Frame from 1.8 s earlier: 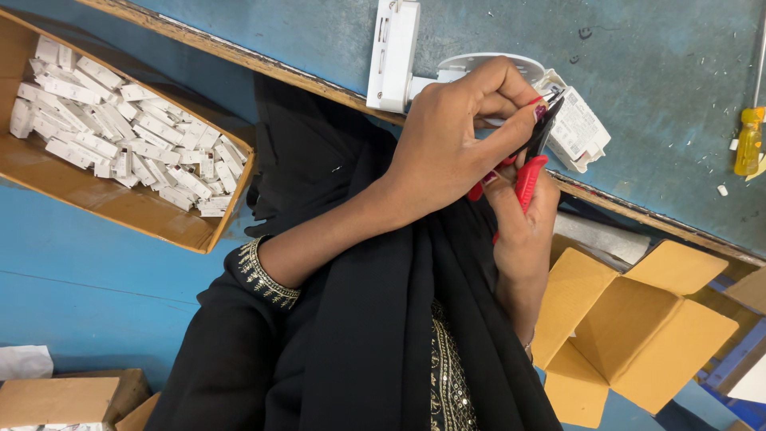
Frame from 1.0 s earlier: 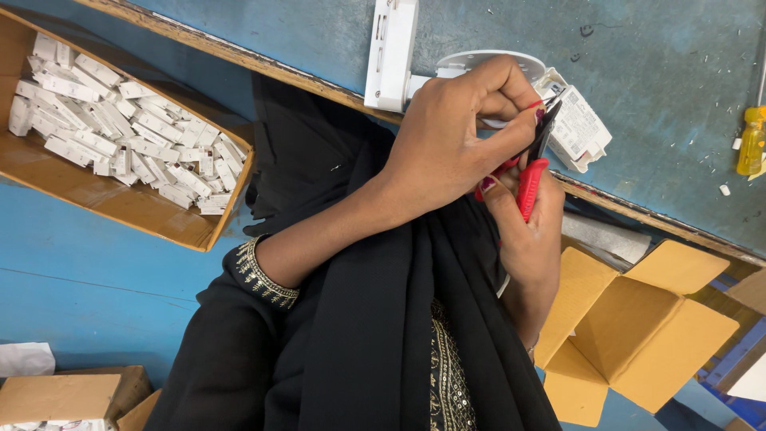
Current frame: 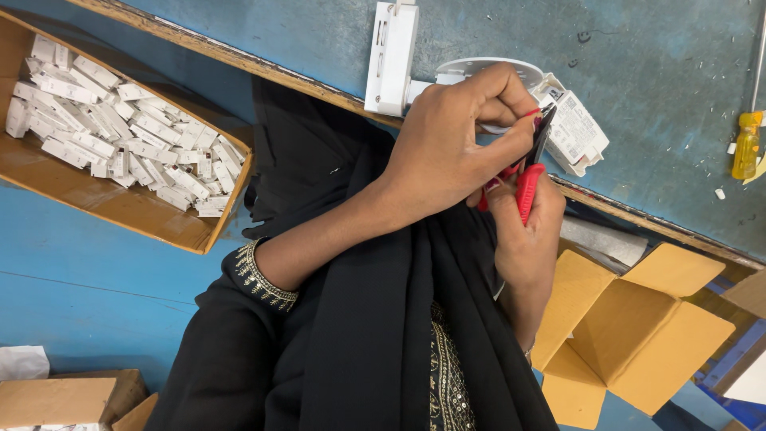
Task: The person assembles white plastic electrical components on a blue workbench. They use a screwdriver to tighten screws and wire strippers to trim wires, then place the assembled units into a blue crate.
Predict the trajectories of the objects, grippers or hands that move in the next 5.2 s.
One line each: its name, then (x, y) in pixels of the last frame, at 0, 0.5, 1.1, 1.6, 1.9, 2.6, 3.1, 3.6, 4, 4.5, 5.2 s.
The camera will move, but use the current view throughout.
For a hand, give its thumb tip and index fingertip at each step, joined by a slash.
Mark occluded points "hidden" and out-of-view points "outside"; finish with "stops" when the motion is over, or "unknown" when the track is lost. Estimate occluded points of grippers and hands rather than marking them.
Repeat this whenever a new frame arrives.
red-handled wire stripper: (531, 160) (529, 162) (529, 163) (529, 162) (535, 161) (748, 180) outside outside stops
yellow-handled screwdriver: (754, 105) (754, 105) (754, 105) (754, 105) (754, 105) (754, 105) (754, 105) (754, 105) (754, 105) (754, 105) (741, 97)
white track-light mount with disc and wires: (416, 89) (416, 89) (416, 89) (415, 90) (419, 88) (413, 95) (414, 12) (403, 13) (408, 11) (412, 7) (442, 41)
left hand: (532, 126)/(521, 122) (532, 125)/(523, 119) (530, 126)/(523, 120) (528, 127)/(521, 123) (531, 125)/(521, 119) (519, 118)/(522, 111) (518, 66)/(521, 52) (509, 41)/(522, 1) (508, 55)/(532, 15) (508, 56)/(520, 28) (533, 89)/(534, 71)
right hand: (495, 182)/(482, 169) (494, 189)/(483, 162) (494, 187)/(484, 170) (494, 187)/(483, 179) (502, 188)/(489, 186) (682, 174)/(704, 155) outside (557, 80)/(582, 41) (533, 66)/(543, 48) (524, 69)/(526, 64) (721, 162)/(753, 151)

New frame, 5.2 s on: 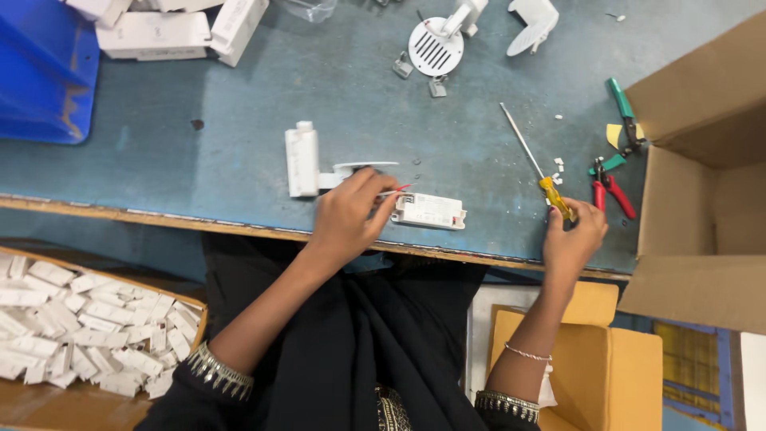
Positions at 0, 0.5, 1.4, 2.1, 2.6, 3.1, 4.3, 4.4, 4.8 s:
yellow-handled screwdriver: (540, 171) (667, 241) (507, 211) (494, 202) (484, 197) (486, 196) (493, 209) stops
right hand: (554, 211)/(566, 200) (758, 255)/(736, 244) (660, 201)/(584, 233) (624, 188)/(564, 221) (604, 166)/(543, 214) (608, 164)/(544, 213) (616, 192)/(552, 234) stops

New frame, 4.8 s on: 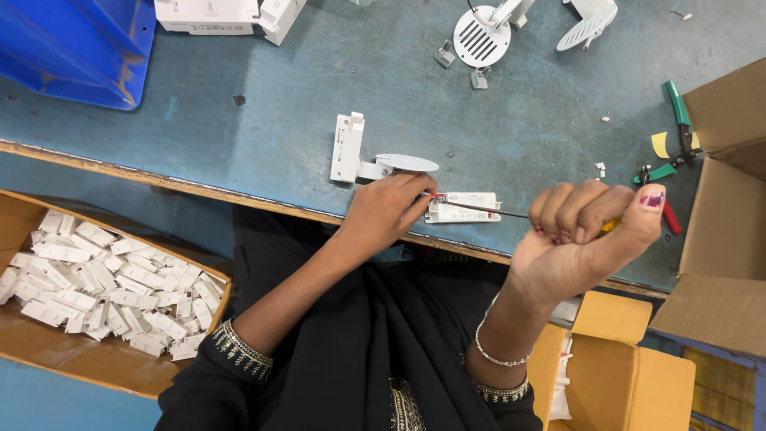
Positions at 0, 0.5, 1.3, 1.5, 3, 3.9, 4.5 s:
yellow-handled screwdriver: (523, 215) (525, 211) (511, 211) (512, 211) (544, 220) (525, 217) (526, 213)
white track-light mount with disc and wires: (371, 170) (370, 168) (373, 169) (375, 168) (387, 166) (384, 159) (383, 165)
left hand: (430, 199)/(430, 190) (431, 195)/(430, 187) (433, 198)/(431, 191) (436, 202)/(432, 194) (446, 203)/(452, 191) (445, 199)/(447, 189) (444, 206)/(448, 186)
right hand: (665, 204)/(587, 245) (664, 200)/(587, 242) (639, 196)/(570, 240) (638, 197)/(569, 238) (670, 198)/(597, 237) (638, 192)/(573, 233) (650, 185)/(580, 230)

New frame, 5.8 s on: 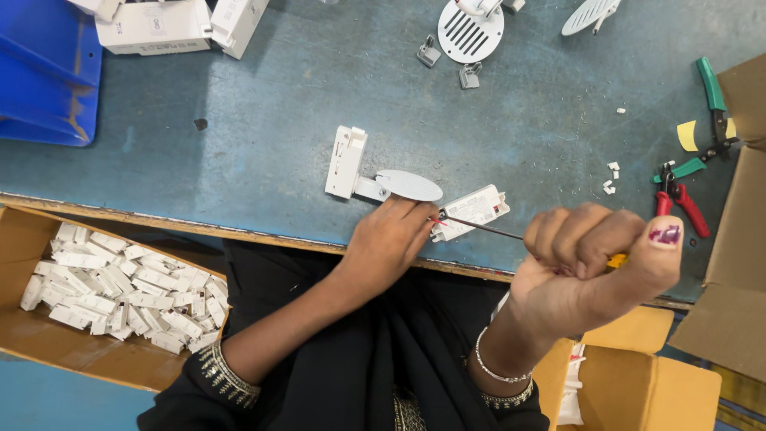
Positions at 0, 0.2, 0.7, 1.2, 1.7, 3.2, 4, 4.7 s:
yellow-handled screwdriver: (518, 237) (510, 238) (503, 233) (505, 234) (513, 229) (525, 263) (504, 244) (589, 279)
white track-light mount with disc and wires: (371, 188) (368, 176) (381, 159) (394, 155) (392, 156) (383, 150) (385, 157) (379, 151)
white rectangular LED driver: (470, 212) (466, 219) (454, 233) stops
left hand: (430, 225)/(432, 208) (429, 212)/(430, 200) (420, 208)/(435, 200) (428, 211)/(432, 208) (427, 218)/(427, 206) (425, 207)/(429, 200) (415, 211)/(432, 194) (427, 205)/(434, 196)
right hand: (678, 239)/(590, 277) (661, 246)/(576, 278) (655, 223)/(568, 262) (652, 218)/(577, 255) (663, 210)/(582, 249) (683, 304)/(595, 310) (655, 251)/(581, 283) (685, 233)/(653, 240)

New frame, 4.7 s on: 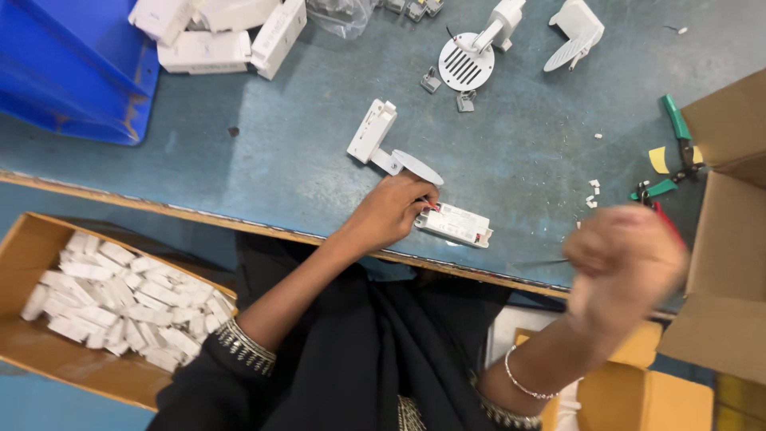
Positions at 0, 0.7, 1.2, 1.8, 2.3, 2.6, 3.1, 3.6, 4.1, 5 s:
yellow-handled screwdriver: (560, 261) (467, 250) (447, 232) (450, 231) (468, 230) (658, 280) (501, 242) (488, 229) (467, 221) (475, 229)
white rectangular LED driver: (455, 224) (438, 230) (435, 236) stops
left hand: (425, 208)/(432, 200) (419, 207)/(423, 201) (425, 207)/(420, 202) (413, 214)/(411, 198) (412, 218)/(415, 209) stops
right hand: (631, 217)/(609, 227) (434, 243)/(456, 216) (424, 216)/(432, 210) (428, 218)/(431, 216) (445, 210)/(445, 209) (732, 302)/(619, 299) (637, 256)/(567, 284) (618, 235)/(548, 269) (572, 219)/(515, 261) (591, 222)/(528, 260)

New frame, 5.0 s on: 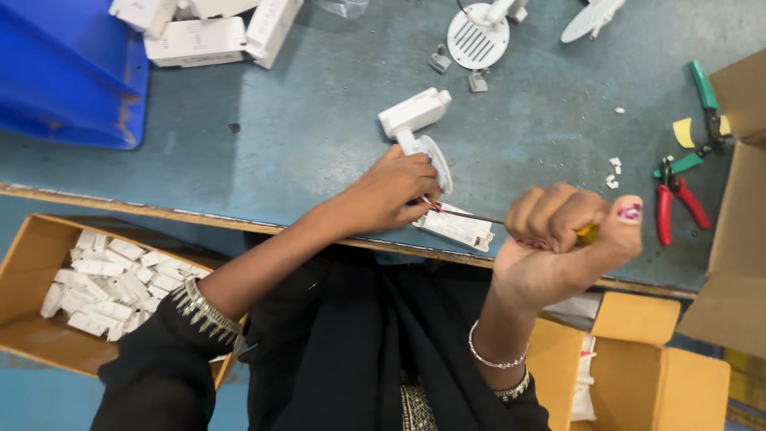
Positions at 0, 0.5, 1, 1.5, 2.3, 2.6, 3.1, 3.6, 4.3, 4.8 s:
yellow-handled screwdriver: (502, 223) (504, 230) (513, 237) (497, 233) (489, 227) (490, 229) (501, 227) (499, 226) stops
white track-light mount with disc and wires: (409, 142) (413, 144) (390, 153) (393, 154) (374, 158) (369, 160) (374, 160) (371, 162) (375, 163) (379, 167)
right hand: (636, 214)/(560, 254) (646, 221)/(566, 255) (659, 236)/(580, 266) (632, 235)/(563, 265) (611, 212)/(548, 252) (613, 220)/(550, 257) (650, 218)/(564, 257) (652, 223)/(565, 260) (644, 219)/(559, 254) (630, 216)/(553, 253)

